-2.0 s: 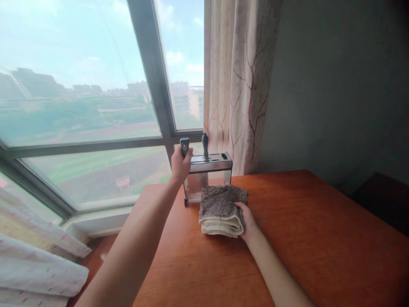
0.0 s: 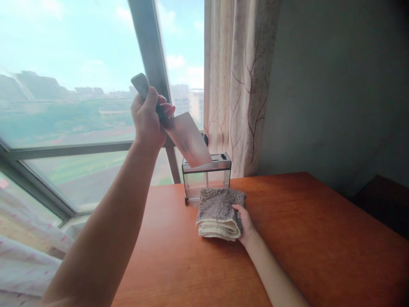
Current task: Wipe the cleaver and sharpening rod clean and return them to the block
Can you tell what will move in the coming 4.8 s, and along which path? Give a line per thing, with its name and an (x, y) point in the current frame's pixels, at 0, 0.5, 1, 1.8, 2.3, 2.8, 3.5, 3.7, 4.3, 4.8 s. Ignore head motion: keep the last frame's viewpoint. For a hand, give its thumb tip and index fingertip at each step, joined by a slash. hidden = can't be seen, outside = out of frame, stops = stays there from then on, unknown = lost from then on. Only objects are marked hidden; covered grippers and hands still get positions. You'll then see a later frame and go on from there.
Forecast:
steel cleaver with black handle: (181, 132) (188, 197) (195, 224) (196, 228) (193, 231) (188, 232) (190, 225) (195, 218) (199, 218) (200, 216)
fluffy gray-brown cloth: (220, 213) (225, 211) (224, 220) (224, 229) (221, 230) (218, 236) (211, 244) (214, 235) (217, 233) (220, 231)
left hand: (154, 91)/(157, 97) (160, 160)/(158, 166) (173, 191)/(171, 190) (173, 195)/(173, 189) (176, 194)/(175, 192) (174, 194)/(173, 192) (183, 196)/(183, 190) (189, 199)/(192, 194) (199, 206)/(198, 216) (199, 205)/(198, 216)
right hand: (231, 206)/(226, 205) (230, 206)/(223, 205) (226, 210)/(219, 208) (222, 210)/(214, 212) (221, 211)/(213, 213) (225, 214)/(216, 216) (203, 240)/(202, 223) (209, 226)/(209, 215) (213, 223)/(211, 213) (214, 222)/(213, 211)

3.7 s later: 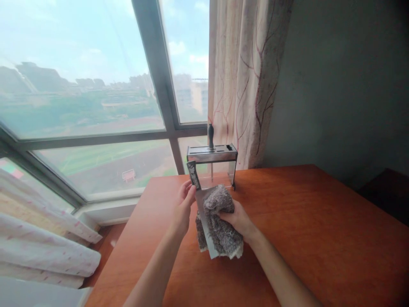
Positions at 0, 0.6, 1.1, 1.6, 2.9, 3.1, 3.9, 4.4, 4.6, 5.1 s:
steel cleaver with black handle: (201, 207) (205, 207) (206, 205) (210, 218) (211, 214) (206, 208) (210, 213) (202, 207) (196, 202) (204, 211)
fluffy gray-brown cloth: (220, 223) (223, 221) (226, 219) (228, 214) (227, 216) (223, 220) (226, 218) (218, 223) (214, 230) (221, 223)
left hand: (195, 188)/(197, 184) (205, 195)/(203, 205) (205, 195)/(204, 205) (212, 200)/(207, 212) (212, 200)/(206, 213) (203, 195)/(201, 208) (211, 200)/(208, 210) (201, 194)/(199, 207) (190, 191)/(188, 205) (207, 198)/(206, 207)
right hand: (215, 215)/(214, 205) (219, 212)/(217, 203) (220, 210)/(219, 201) (227, 201)/(224, 197) (226, 202)/(223, 199) (221, 207)/(218, 203) (225, 202)/(221, 199) (216, 209)/(213, 204) (210, 217)/(209, 209) (219, 209)/(215, 204)

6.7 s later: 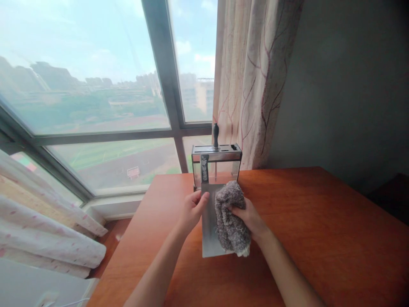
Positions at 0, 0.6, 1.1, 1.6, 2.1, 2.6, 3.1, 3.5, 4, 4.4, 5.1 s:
steel cleaver with black handle: (210, 209) (211, 220) (213, 216) (214, 220) (213, 213) (214, 209) (204, 202) (202, 193) (197, 181) (202, 185) (199, 182)
fluffy gray-brown cloth: (231, 219) (230, 213) (240, 198) (233, 213) (239, 203) (233, 215) (225, 223) (233, 217) (240, 206) (233, 206) (227, 212)
left hand: (208, 195)/(204, 206) (217, 205)/(216, 216) (211, 199)/(207, 210) (221, 208)/(215, 220) (215, 202)/(207, 213) (211, 197)/(205, 210) (199, 192)/(197, 206) (194, 188)/(194, 201) (191, 187)/(194, 196) (201, 190)/(202, 204) (194, 188)/(197, 202)
right hand: (228, 207)/(226, 200) (227, 210)/(231, 193) (236, 202)/(245, 186) (228, 211)/(231, 200) (234, 203)/(238, 194) (235, 206)/(232, 199) (220, 216)/(218, 205) (229, 208)/(227, 200) (247, 200)/(242, 197) (240, 194)/(237, 192) (232, 198)/(229, 193)

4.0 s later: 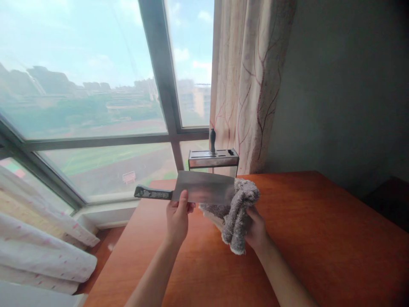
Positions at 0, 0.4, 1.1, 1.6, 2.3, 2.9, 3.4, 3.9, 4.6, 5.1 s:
steel cleaver with black handle: (194, 188) (198, 192) (195, 189) (200, 193) (201, 191) (196, 187) (203, 193) (195, 204) (211, 228) (203, 217)
fluffy gray-brown cloth: (237, 213) (231, 213) (224, 220) (232, 214) (230, 213) (223, 223) (235, 212) (224, 242) (229, 229) (222, 234)
left hand: (187, 194)/(190, 203) (198, 197)/(199, 212) (190, 195)/(193, 209) (196, 198)/(197, 212) (199, 197)/(200, 212) (190, 194)/(191, 208) (201, 197)/(200, 213) (184, 192)/(191, 198) (214, 209)/(211, 222) (203, 201)/(203, 214)
right hand: (244, 206)/(239, 204) (238, 201)/(235, 198) (229, 205)/(227, 200) (238, 200)/(233, 198) (235, 200)/(232, 197) (227, 207)/(223, 201) (240, 199)/(237, 197) (220, 231)/(213, 220) (226, 212)/(224, 206) (217, 218)/(216, 209)

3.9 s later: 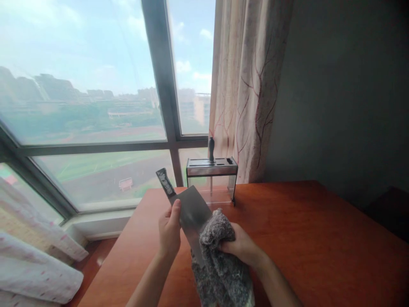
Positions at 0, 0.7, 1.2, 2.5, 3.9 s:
steel cleaver with black handle: (192, 216) (209, 243) (200, 231) (211, 244) (213, 251)
fluffy gray-brown cloth: (222, 260) (228, 245) (220, 251) (233, 230) (238, 233)
left hand: (181, 203)/(188, 210) (212, 223)/(209, 237) (200, 213)/(200, 228) (215, 223)/(211, 239) (214, 223)/(206, 240)
right hand: (217, 248)/(211, 234) (225, 225)/(223, 218) (214, 232)/(214, 222) (229, 229)/(233, 213) (238, 237)/(237, 213)

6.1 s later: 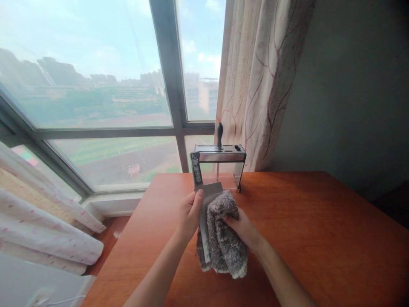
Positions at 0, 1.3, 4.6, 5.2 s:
steel cleaver with black handle: (204, 211) (205, 185) (210, 190) (212, 190)

